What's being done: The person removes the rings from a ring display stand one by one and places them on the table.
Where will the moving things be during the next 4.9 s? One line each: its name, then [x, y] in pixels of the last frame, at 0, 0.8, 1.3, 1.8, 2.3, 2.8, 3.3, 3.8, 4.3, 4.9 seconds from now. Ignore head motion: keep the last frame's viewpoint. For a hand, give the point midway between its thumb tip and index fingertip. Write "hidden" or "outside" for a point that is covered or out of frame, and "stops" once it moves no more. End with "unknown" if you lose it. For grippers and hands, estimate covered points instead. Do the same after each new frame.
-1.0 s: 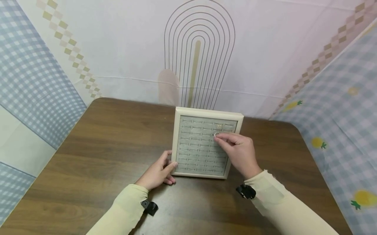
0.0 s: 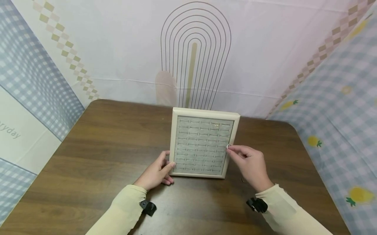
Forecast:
silver ring: [229, 146] [244, 157] [249, 163] [251, 166] [251, 170] hidden hidden hidden hidden hidden
right hand: [229, 150] [243, 159] [248, 165] [250, 168] [251, 170] [250, 169] [244, 158] [235, 147] [231, 138] [222, 129]

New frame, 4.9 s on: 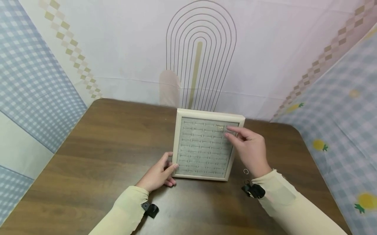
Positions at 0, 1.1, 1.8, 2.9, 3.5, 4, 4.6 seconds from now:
gold ring: [221, 127] [220, 128] [219, 130] [232, 146] [235, 152] [236, 159] [243, 167]
right hand: [227, 131] [220, 131] [218, 135] [232, 151] [235, 155] [236, 164] [242, 171]

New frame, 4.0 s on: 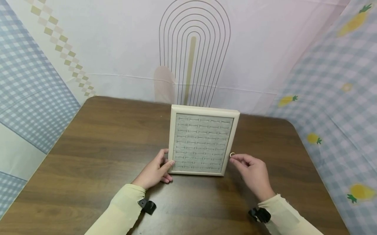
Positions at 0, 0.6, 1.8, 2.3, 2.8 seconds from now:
gold ring: [232, 155] [239, 162] [251, 172] [252, 175] [252, 176]
right hand: [232, 159] [238, 167] [250, 174] [252, 177] [251, 178]

